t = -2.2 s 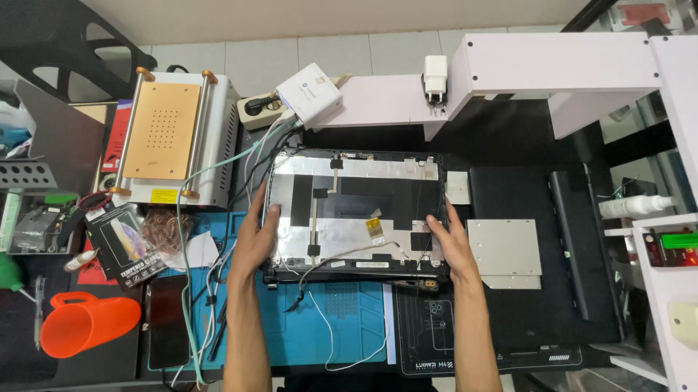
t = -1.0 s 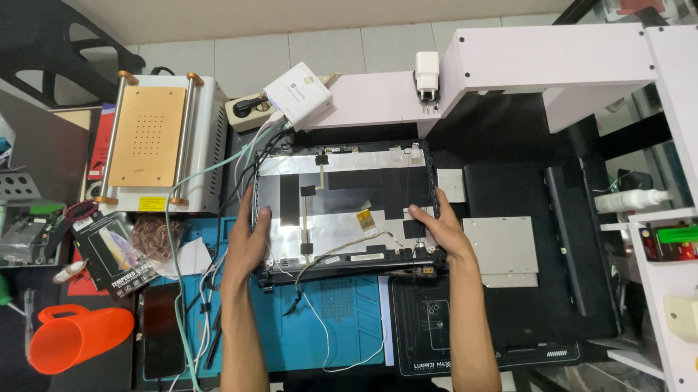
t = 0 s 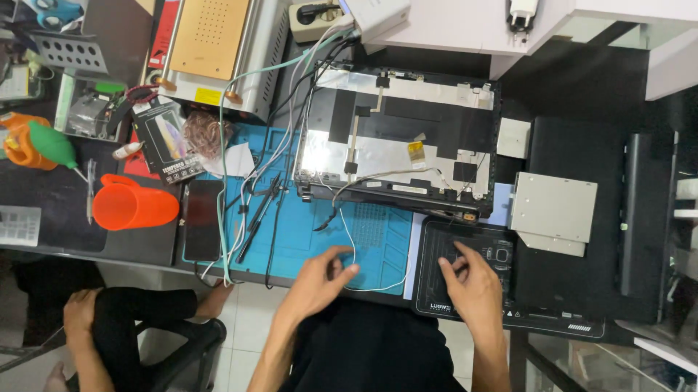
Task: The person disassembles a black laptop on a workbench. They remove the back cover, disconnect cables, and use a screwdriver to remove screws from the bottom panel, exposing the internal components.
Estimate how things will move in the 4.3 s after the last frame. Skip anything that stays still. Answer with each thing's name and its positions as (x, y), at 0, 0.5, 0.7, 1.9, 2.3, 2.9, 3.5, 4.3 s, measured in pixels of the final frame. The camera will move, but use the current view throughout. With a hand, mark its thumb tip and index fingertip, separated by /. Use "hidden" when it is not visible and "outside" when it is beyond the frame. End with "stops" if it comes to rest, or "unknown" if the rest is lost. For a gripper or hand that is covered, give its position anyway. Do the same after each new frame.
thin white antenna wire: (351, 281) (382, 224) (394, 199) (361, 266) (333, 255) (389, 223) (380, 223) (380, 223)
left hand: (352, 266)/(346, 252) (379, 226)/(388, 231) (377, 192)/(393, 190) (363, 260)/(367, 280) (321, 230)/(347, 245) (324, 198)/(333, 192) (277, 237)/(269, 235) (267, 231)/(261, 225)
right hand: (443, 261)/(457, 245) (405, 269)/(402, 266) (402, 249)/(401, 244) (407, 275)/(403, 267) (413, 279)/(412, 279) (468, 166)/(484, 141) (376, 266)/(376, 253) (388, 247)/(386, 241)

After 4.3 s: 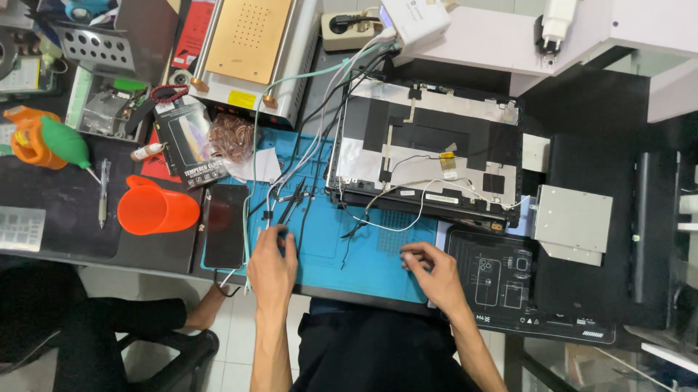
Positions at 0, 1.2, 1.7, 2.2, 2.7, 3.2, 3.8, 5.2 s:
stack of silver optical drives: (573, 223) (575, 239) (580, 241) (536, 210) (444, 153) (447, 135) stops
long black laptop battery: (652, 233) (652, 233) (652, 233) (652, 233) (652, 233) (652, 233) (661, 235) (398, 148)
left hand: (290, 235)/(283, 228) (546, 267)/(528, 220) (561, 252)/(544, 218) (508, 211)/(508, 202) (415, 149)/(405, 139) (423, 143)/(407, 129) (420, 175)/(410, 153) (392, 184)/(386, 163)
right hand: (406, 257)/(403, 251) (574, 264)/(625, 254) (575, 261)/(628, 248) (568, 235)/(585, 217) (477, 180)/(491, 158) (576, 223)/(609, 206) (629, 274)/(677, 265) (399, 193)/(404, 184)

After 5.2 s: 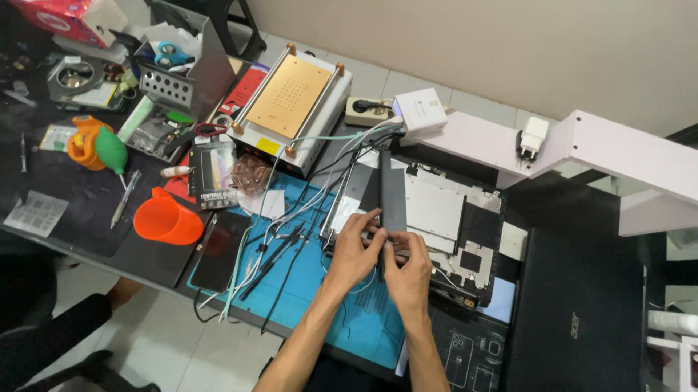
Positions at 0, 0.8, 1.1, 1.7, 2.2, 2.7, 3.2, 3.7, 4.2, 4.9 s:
disassembled laptop shell with foil lining: (418, 223) (418, 223) (418, 223) (422, 217) (417, 217) (412, 210) (420, 204) (422, 206) (429, 205) (430, 204)
left hand: (382, 231)/(381, 212) (374, 249)/(372, 221) (376, 244)/(372, 219) (333, 240)/(325, 218) (326, 228)/(315, 207) (321, 228)/(321, 213) (323, 221)/(325, 208) (321, 221)/(323, 210) (335, 223)/(330, 202) (440, 257)/(450, 242)
right hand: (388, 240)/(393, 232) (390, 255)/(390, 236) (442, 264)/(449, 250) (487, 275)/(498, 259) (493, 281)/(476, 262) (490, 276)/(476, 256) (492, 269)/(473, 253) (493, 275)/(479, 262) (493, 279)/(496, 266) (555, 363)/(593, 367)

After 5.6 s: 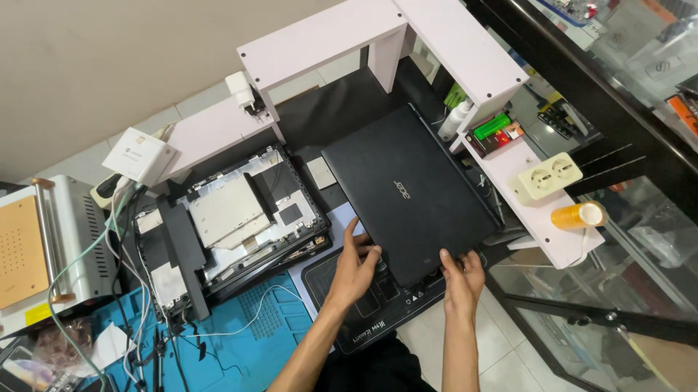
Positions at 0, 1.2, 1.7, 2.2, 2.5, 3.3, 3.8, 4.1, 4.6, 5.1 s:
black Acer laptop: (409, 191) (406, 223) (363, 277) (347, 326) (337, 346) (317, 357) (315, 351) (316, 354) (317, 345) (317, 345)
left hand: (377, 249)/(355, 217) (372, 287)/(371, 265) (269, 290)/(272, 272) (255, 379)/(256, 375) outside outside outside outside (144, 310)/(143, 301) (160, 278)/(158, 281)
right hand: (443, 252)/(459, 240) (472, 270)/(449, 255) (449, 285)/(434, 267) (420, 299)/(414, 277) (399, 311)/(392, 285) (351, 323)/(367, 305) (347, 294)/(380, 306) (346, 295)/(379, 315) (361, 212)/(362, 223) (307, 193)/(307, 201)

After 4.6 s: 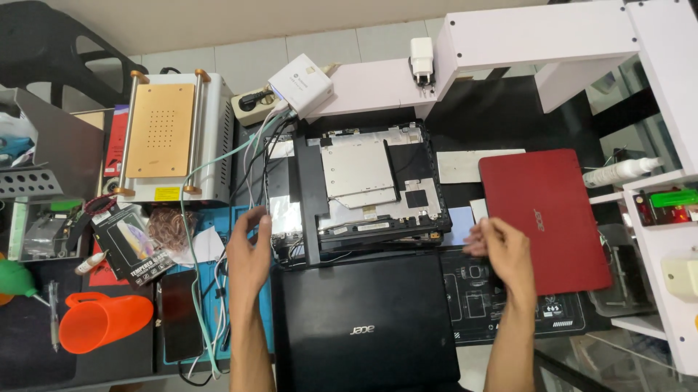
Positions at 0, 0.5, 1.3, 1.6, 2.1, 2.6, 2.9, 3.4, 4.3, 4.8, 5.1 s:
disassembled laptop shell with foil lining: (356, 187) (353, 183) (346, 184) (350, 191) (397, 216) (509, 234) (545, 227) (564, 223) (554, 226) stops
thin white antenna wire: (341, 256) (341, 256) (341, 256) (341, 256) (341, 256) (341, 256) (341, 256) (341, 256) (430, 201) (430, 189) (432, 186)
left hand: (266, 217)/(261, 208) (271, 192)/(261, 191) (276, 184)/(251, 188) (278, 190)/(255, 199) (319, 200)/(306, 205) (467, 169)/(443, 166) (522, 152)/(493, 144) (549, 147)/(518, 149) (420, 226)/(417, 214) (427, 196)/(423, 203) (429, 195)/(425, 201)
right hand: (484, 219)/(473, 229) (431, 175)/(419, 181) (424, 179)/(412, 186) (429, 198)/(415, 201) (480, 254)/(458, 250) (544, 312)/(527, 293) (556, 312)/(538, 297) (555, 301)/(539, 290) (449, 314)/(446, 331) (442, 305)/(442, 307) (438, 307)/(444, 307)

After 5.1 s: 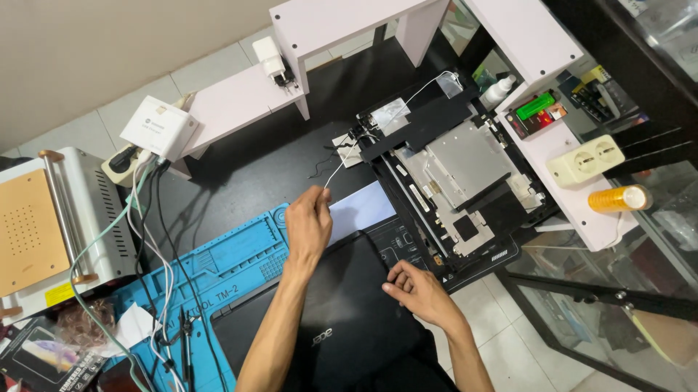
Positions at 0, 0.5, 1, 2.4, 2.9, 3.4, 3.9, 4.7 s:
thin white antenna wire: (329, 181) (322, 136) (377, 128) (441, 172) stops
black Acer laptop: (320, 329) (320, 329) (320, 329) (320, 329) (320, 329) (320, 329) (319, 330) (322, 306)
left hand: (325, 193)/(325, 199) (318, 150)/(317, 159) (394, 129)/(384, 158) (412, 177)/(411, 190) (424, 167)/(409, 180) (363, 196)/(352, 210) (234, 369)/(214, 368) (236, 344)/(211, 339)
right hand: (384, 287)/(391, 284) (384, 295)/(392, 282) (385, 295)/(393, 281) (384, 292)/(393, 280) (385, 291)/(393, 278) (383, 291)/(393, 278) (378, 288)/(383, 263) (386, 273)/(374, 251)

